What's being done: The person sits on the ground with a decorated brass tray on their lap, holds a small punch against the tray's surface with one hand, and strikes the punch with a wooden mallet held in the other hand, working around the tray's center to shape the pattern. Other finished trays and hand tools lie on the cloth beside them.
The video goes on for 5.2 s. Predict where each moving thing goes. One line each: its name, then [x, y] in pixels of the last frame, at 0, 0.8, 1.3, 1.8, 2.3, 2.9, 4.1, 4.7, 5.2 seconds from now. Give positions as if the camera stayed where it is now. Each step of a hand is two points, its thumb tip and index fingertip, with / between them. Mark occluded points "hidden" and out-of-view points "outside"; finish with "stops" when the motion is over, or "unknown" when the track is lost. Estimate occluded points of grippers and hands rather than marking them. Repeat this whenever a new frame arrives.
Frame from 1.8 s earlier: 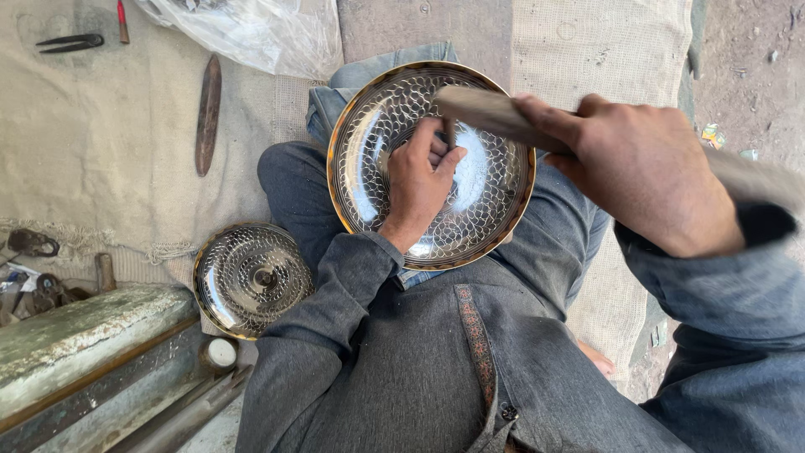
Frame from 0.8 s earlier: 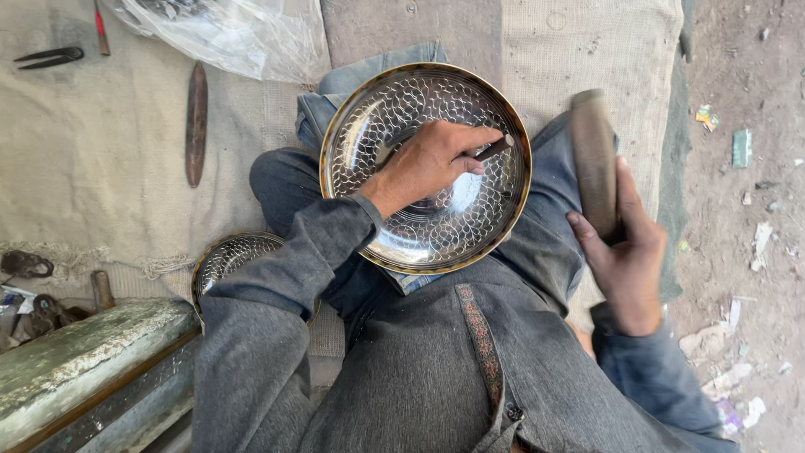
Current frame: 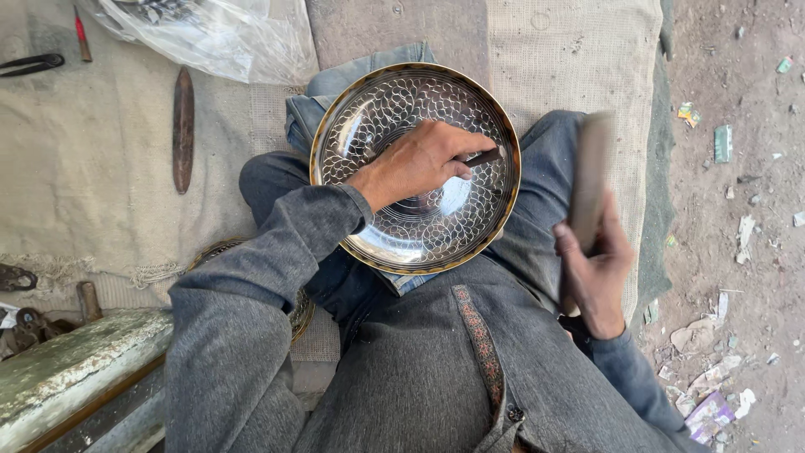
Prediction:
wooden mallet: [585, 211] [572, 144] [576, 153] [558, 212] [569, 244] [545, 234] [581, 229] [544, 204] [547, 129]
small metal punch: [482, 159] [440, 146] [465, 144] [484, 165] [490, 183] [486, 189] [483, 174] [478, 169] [451, 153]
left hand: [474, 170]/[499, 146] [454, 162]/[445, 133] [468, 168]/[471, 135] [474, 180]/[498, 152] [477, 192]/[503, 182] [473, 192]/[501, 185] [469, 188]/[499, 166] [470, 184]/[495, 160] [455, 174]/[458, 138]
right hand: [555, 228]/[604, 181] [536, 172]/[528, 99] [552, 198]/[567, 126] [547, 239]/[586, 182] [538, 259]/[587, 219] [534, 257]/[579, 210] [538, 245]/[552, 243] [535, 241]/[557, 219] [550, 190]/[568, 155]

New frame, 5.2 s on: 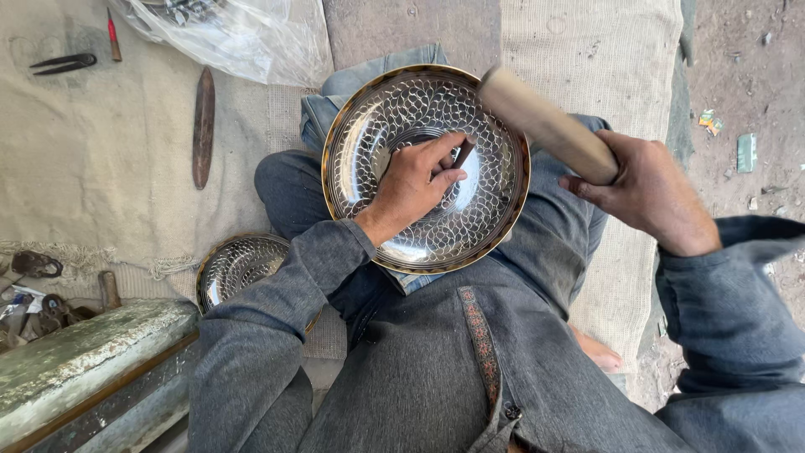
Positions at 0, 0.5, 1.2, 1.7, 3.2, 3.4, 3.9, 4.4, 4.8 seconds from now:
wooden mallet: [560, 132] [582, 162] [551, 245] [578, 253] [562, 210] [555, 221] [527, 172] [575, 141] [541, 122]
small metal punch: [462, 155] [480, 160] [494, 197] [493, 202] [487, 182] [488, 180] [375, 197] [431, 165] [432, 165]
left hand: [465, 175]/[469, 140] [478, 180]/[490, 146] [482, 204]/[514, 194] [478, 207]/[512, 202] [476, 198]/[502, 174] [479, 193]/[507, 168] [395, 205]/[379, 183] [448, 179]/[434, 152] [451, 175]/[432, 150]
right hand: [561, 194]/[581, 159] [560, 224]/[580, 194] [541, 269]/[563, 267] [545, 264]/[564, 261] [541, 255]/[564, 227] [542, 263]/[567, 241] [506, 209]/[523, 191] [547, 181]/[583, 128] [546, 171]/[553, 90]

